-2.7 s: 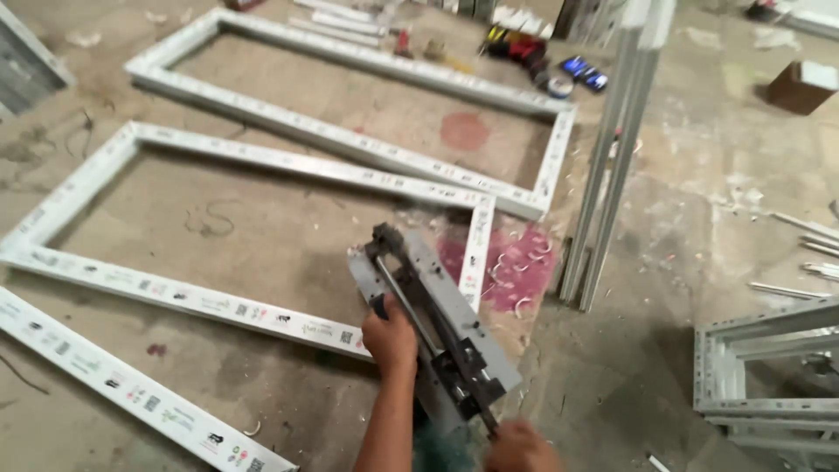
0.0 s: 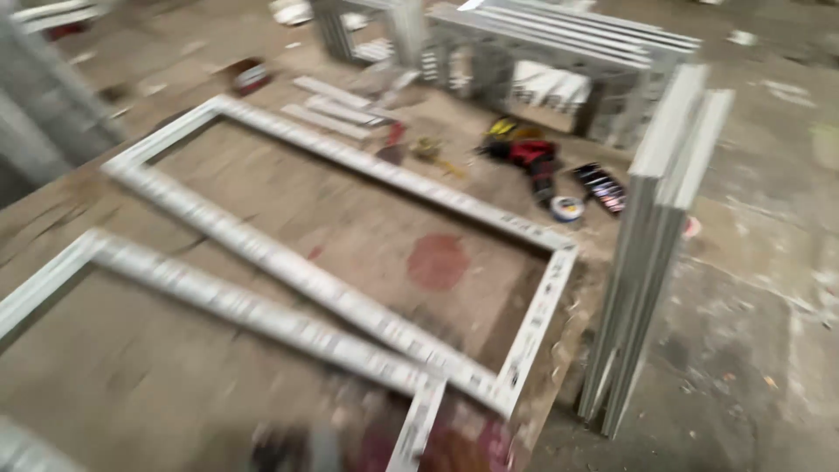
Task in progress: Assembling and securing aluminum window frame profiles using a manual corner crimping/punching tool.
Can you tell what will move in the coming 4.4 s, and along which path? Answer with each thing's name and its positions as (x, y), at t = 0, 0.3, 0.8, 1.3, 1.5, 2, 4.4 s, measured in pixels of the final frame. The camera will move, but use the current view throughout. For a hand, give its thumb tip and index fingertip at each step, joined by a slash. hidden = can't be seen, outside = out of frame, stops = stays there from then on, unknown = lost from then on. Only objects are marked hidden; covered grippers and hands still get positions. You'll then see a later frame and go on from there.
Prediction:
manual corner tool with black lever: (321, 452) outside outside outside outside outside outside
white rectangular window frame: (20, 452) (20, 452) outside outside outside outside outside
left hand: (307, 438)/(310, 443) outside outside outside outside outside outside
right hand: outside/(399, 441) outside outside outside outside outside unknown

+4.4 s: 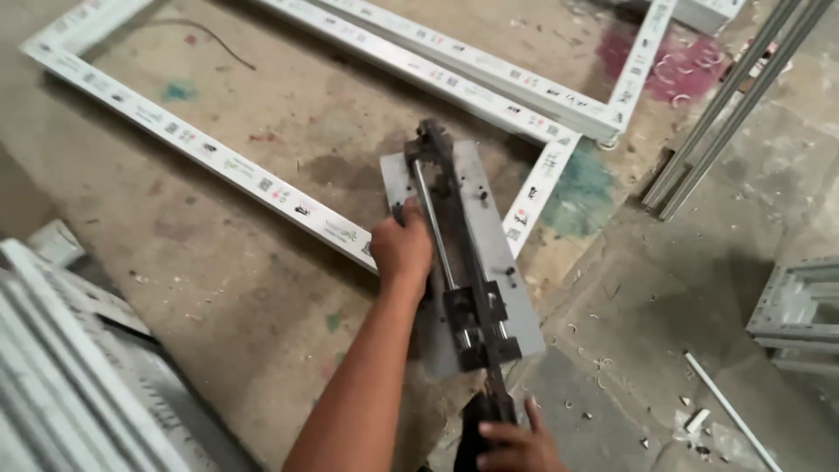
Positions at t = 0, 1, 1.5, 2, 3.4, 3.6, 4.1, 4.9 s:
manual corner tool with black lever: (459, 256) (671, 392) hidden hidden (572, 234) (569, 237) (468, 238) (499, 257)
white rectangular window frame: (308, 125) (278, 122) (274, 146) (330, 170) (250, 190) stops
left hand: (413, 201)/(411, 231) (379, 220)/(351, 253) (486, 263)/(443, 243) (463, 305)/(443, 316) (412, 271)/(435, 266) (411, 275)/(432, 269) (424, 271)/(444, 265) (405, 287)/(415, 282)
right hand: (493, 463)/(491, 461) (673, 420)/(689, 439) unknown

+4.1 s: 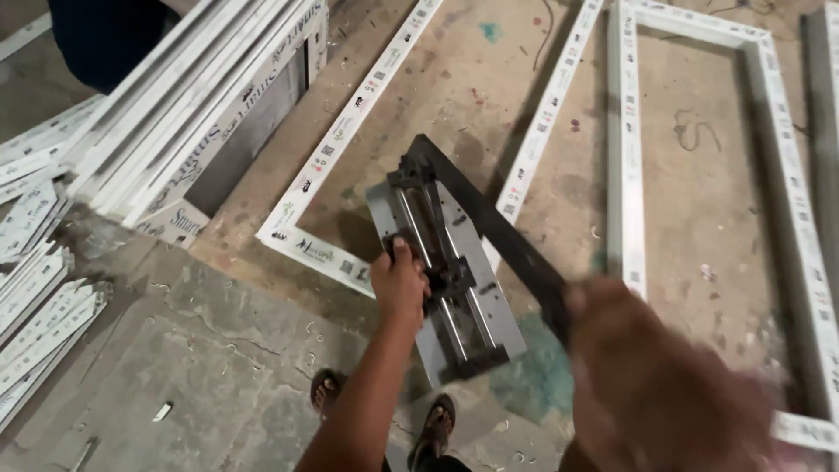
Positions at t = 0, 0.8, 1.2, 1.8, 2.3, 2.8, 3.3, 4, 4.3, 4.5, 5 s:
manual corner tool with black lever: (446, 275) (432, 299) (456, 330) outside outside (782, 448) (738, 446) outside outside (718, 392) (782, 404)
white rectangular window frame: (714, 203) (714, 203) (714, 203) (786, 261) (692, 238) (743, 232) (701, 233) stops
left hand: (401, 240)/(414, 260) (386, 235)/(397, 252) (399, 259)/(424, 271) outside/(796, 446) (616, 425)/(633, 388) (662, 433)/(646, 391) (680, 383)/(691, 414) (709, 387)/(715, 410) (701, 378)/(710, 405) (671, 362)/(683, 384) (705, 357)/(714, 381)

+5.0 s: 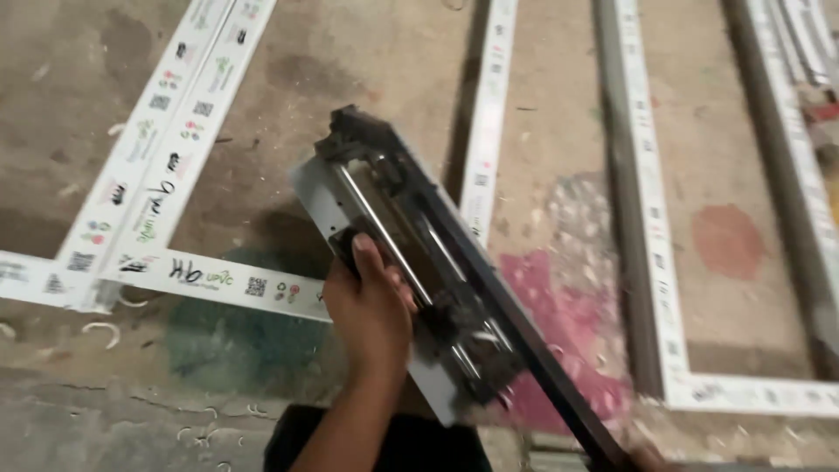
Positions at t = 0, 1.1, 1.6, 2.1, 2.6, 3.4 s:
manual corner tool with black lever: (413, 269) (510, 422) outside outside (722, 347) (726, 327)
white rectangular window frame: (714, 164) (714, 164) (808, 163) (725, 166) (760, 122) outside
left hand: (363, 236)/(384, 260) (358, 384)/(354, 385) outside/(743, 442) (628, 383)/(643, 351) (585, 340)/(587, 289) (678, 272)/(683, 285)
right hand: (755, 426)/(727, 417) (542, 449)/(521, 409) unknown

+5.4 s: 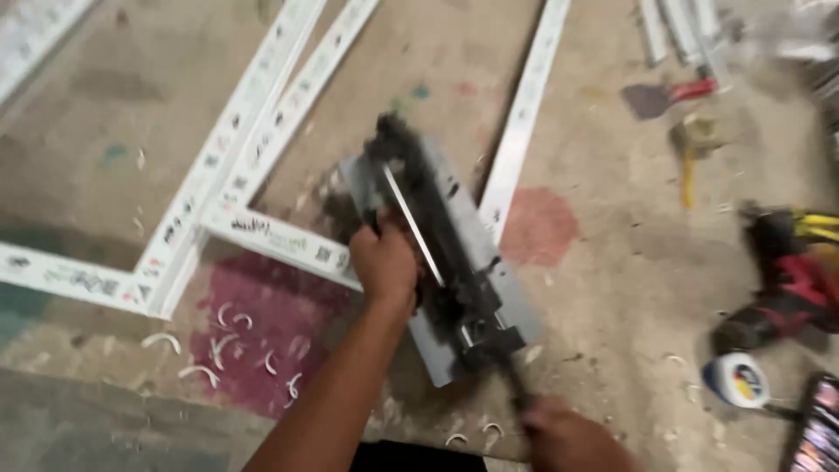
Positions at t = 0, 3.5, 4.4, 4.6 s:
manual corner tool with black lever: (439, 256) (619, 383) stops
white rectangular window frame: (406, 85) (417, 50) hidden outside
left hand: (387, 201)/(404, 228) outside unknown
right hand: (552, 466)/(565, 466) (353, 312)/(383, 283) unknown

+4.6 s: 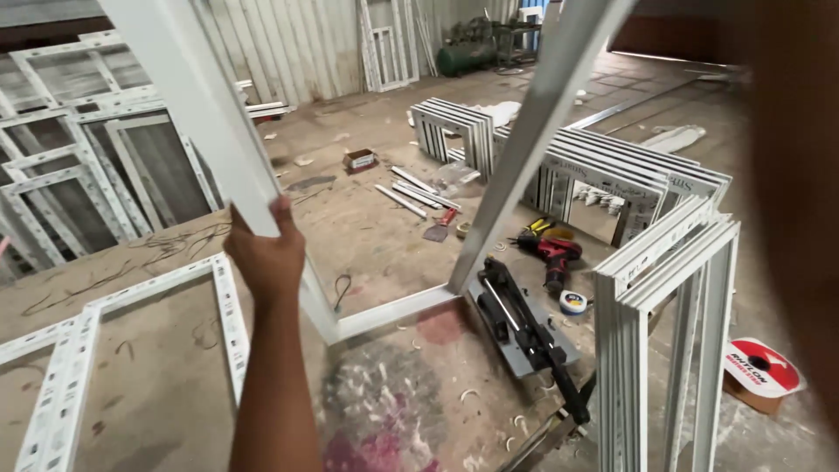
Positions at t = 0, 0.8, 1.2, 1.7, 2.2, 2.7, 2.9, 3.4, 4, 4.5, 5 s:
manual corner tool with black lever: (522, 321) (522, 321) (522, 321) (522, 321) (524, 317) (522, 334) (518, 338) (448, 375) (439, 386) (433, 381) (438, 390)
white rectangular window frame: (387, 105) (363, 183) (338, 254) (351, 294) (349, 302) (349, 325) (350, 324) (354, 304) (336, 325) stops
left hand: (284, 197)/(258, 198) (307, 289)/(297, 307) (352, 381)/(305, 375) (406, 441)/(383, 428) (411, 449)/(381, 451) (412, 439)/(392, 447) (412, 439)/(388, 445) (404, 419)/(364, 425) (408, 381)/(429, 393) (413, 377)/(429, 389) (407, 385)/(426, 386)
right hand: (499, 128)/(501, 128) (465, 193)/(461, 201) (448, 351)/(459, 313) (463, 403)/(466, 371) (520, 304)/(536, 298) (517, 323)/(535, 330) (509, 321)/(527, 331) (444, 364)/(460, 366) (595, 374)/(572, 351) (606, 331)/(570, 306) (594, 418)/(602, 403)

